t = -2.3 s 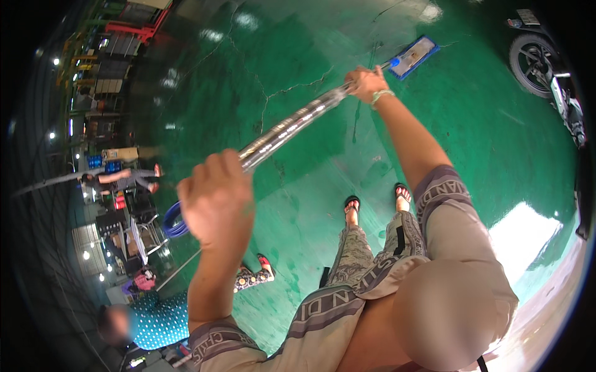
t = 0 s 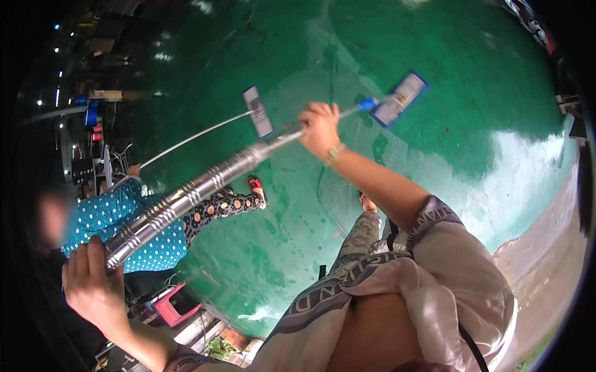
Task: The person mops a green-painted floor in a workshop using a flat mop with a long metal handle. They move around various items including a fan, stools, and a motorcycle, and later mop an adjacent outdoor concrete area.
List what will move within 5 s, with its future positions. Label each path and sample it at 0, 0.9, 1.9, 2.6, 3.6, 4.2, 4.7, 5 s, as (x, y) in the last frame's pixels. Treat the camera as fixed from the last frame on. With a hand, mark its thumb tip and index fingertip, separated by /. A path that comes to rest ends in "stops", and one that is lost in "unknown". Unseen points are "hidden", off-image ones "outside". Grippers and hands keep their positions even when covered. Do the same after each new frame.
flat mop with metal handle and blue collar: (300, 134) (441, 296) (285, 322) (351, 327) (518, 229) (405, 281) (485, 231) (532, 200)
left hand: (121, 243)/(100, 230) outside outside outside (483, 241)/(474, 235) (338, 340)/(328, 339) (443, 278)/(431, 282) (504, 225)/(496, 227)
right hand: (306, 127)/(311, 124) (429, 256)/(434, 255) (291, 278)/(284, 276) (353, 295)/(358, 293) (465, 311)/(469, 308) (440, 323)/(440, 322) (479, 297)/(477, 296) (493, 300)/(491, 299)

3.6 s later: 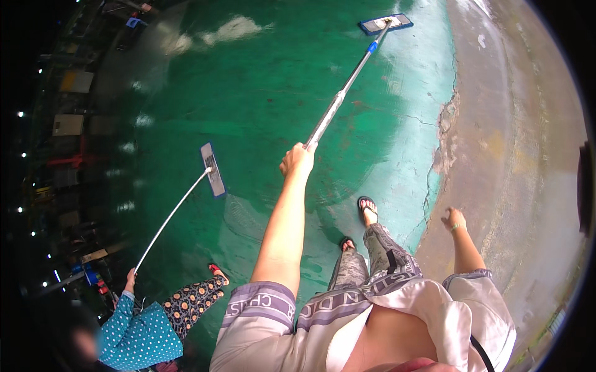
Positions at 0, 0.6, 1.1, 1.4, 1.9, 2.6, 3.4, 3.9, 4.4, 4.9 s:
flat mop with metal handle and blue collar: (350, 82) (325, 255) (347, 131) (350, 42) (332, 207) (341, 56) (346, 206) (382, 71) (388, 35) (292, 217)
left hand: (313, 148)/(303, 155) (295, 353)/(289, 356) (338, 222)/(333, 238) (343, 101)/(334, 115) (326, 316)/(314, 315) (344, 125)/(332, 113) (297, 314)/(291, 307) (352, 136)/(347, 129) (342, 84)/(340, 79) (199, 348)/(194, 331)
right hand: (439, 220)/(445, 211) (435, 254)/(436, 252) (449, 187)/(449, 187) (471, 169)/(470, 170) (448, 181)/(447, 183) (442, 148)/(442, 149) (447, 194)/(447, 196) (459, 169)/(458, 171) (438, 126)/(440, 118) (325, 188)/(320, 165)

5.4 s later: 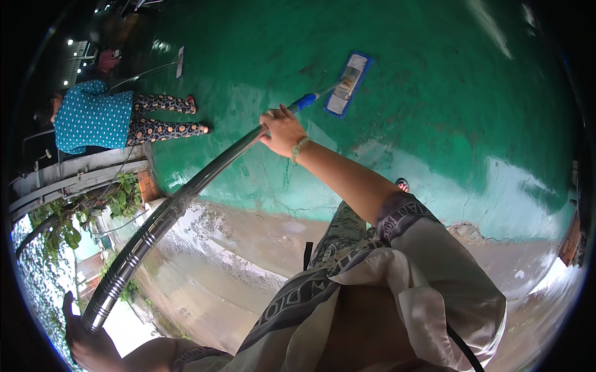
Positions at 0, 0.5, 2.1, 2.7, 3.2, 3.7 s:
flat mop with metal handle and blue collar: (228, 155) (342, 231) (333, 302) (386, 287) (258, 313) (248, 311)
left hand: (80, 322)/(65, 290) (102, 366)/(81, 327) unknown
right hand: (265, 136)/(270, 124) (375, 184)/(380, 184) (368, 284)/(369, 284) (410, 253)/(417, 246) (265, 287)/(267, 279) (266, 274)/(271, 271)

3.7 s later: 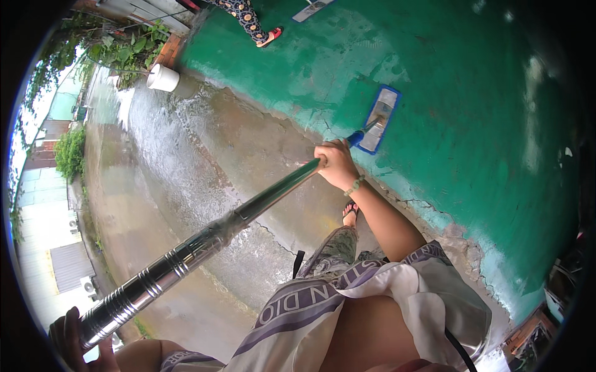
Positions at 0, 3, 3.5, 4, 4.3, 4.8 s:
flat mop with metal handle and blue collar: (275, 193) (253, 141) (399, 159) (518, 220) (524, 239) (531, 271)
left hand: (85, 317)/(61, 306) (96, 179)/(82, 155) (222, 145)/(194, 95) (500, 175)/(503, 156) (511, 199)/(515, 187) (520, 248)/(520, 240)
right hand: (307, 164)/(322, 161) (303, 144)/(305, 143) (413, 172)/(415, 169) (469, 292)/(471, 294) (399, 338)/(395, 338) (431, 330)/(426, 329)

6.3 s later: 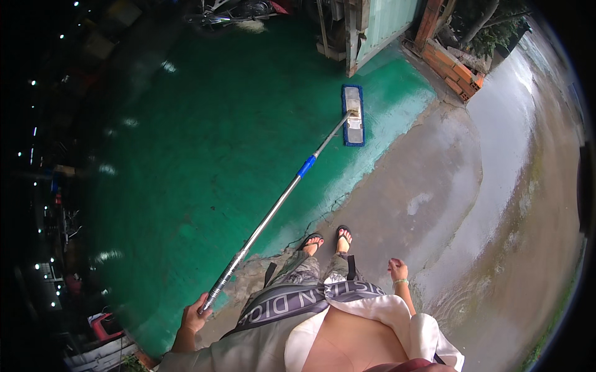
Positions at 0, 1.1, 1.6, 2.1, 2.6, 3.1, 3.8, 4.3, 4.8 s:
flat mop with metal handle and blue collar: (268, 218) (250, 225) (203, 351) (188, 371) (227, 331) (224, 296) (180, 353) (161, 367) (146, 369)
left hand: (213, 307)/(207, 290) (221, 268)/(216, 250) outside outside outside (237, 331)/(226, 329) outside outside outside
right hand: (388, 262)/(390, 261) (296, 213)/(290, 178) (224, 320)/(219, 319) (201, 353)/(197, 348) (246, 290)/(248, 285) (281, 212)/(277, 192) (194, 323)/(188, 316) (174, 351)/(170, 348) (158, 356)/(157, 354)

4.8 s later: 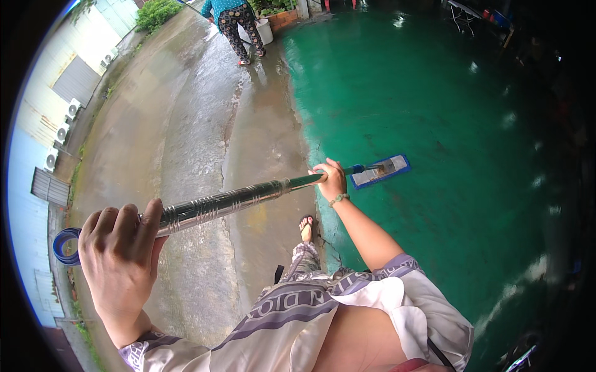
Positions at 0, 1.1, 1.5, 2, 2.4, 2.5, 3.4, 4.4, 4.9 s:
flat mop with metal handle and blue collar: (302, 181) (331, 13) (346, 12) (349, 0) outside outside outside outside outside
left hand: (167, 232)/(157, 200) outside outside outside outside outside outside outside outside
right hand: (312, 172)/(318, 171) (332, 46)/(337, 47) (354, 49)/(361, 51) (360, 35)/(364, 37) (354, 13)/(357, 15) (353, 11)/(356, 12) outside outside outside

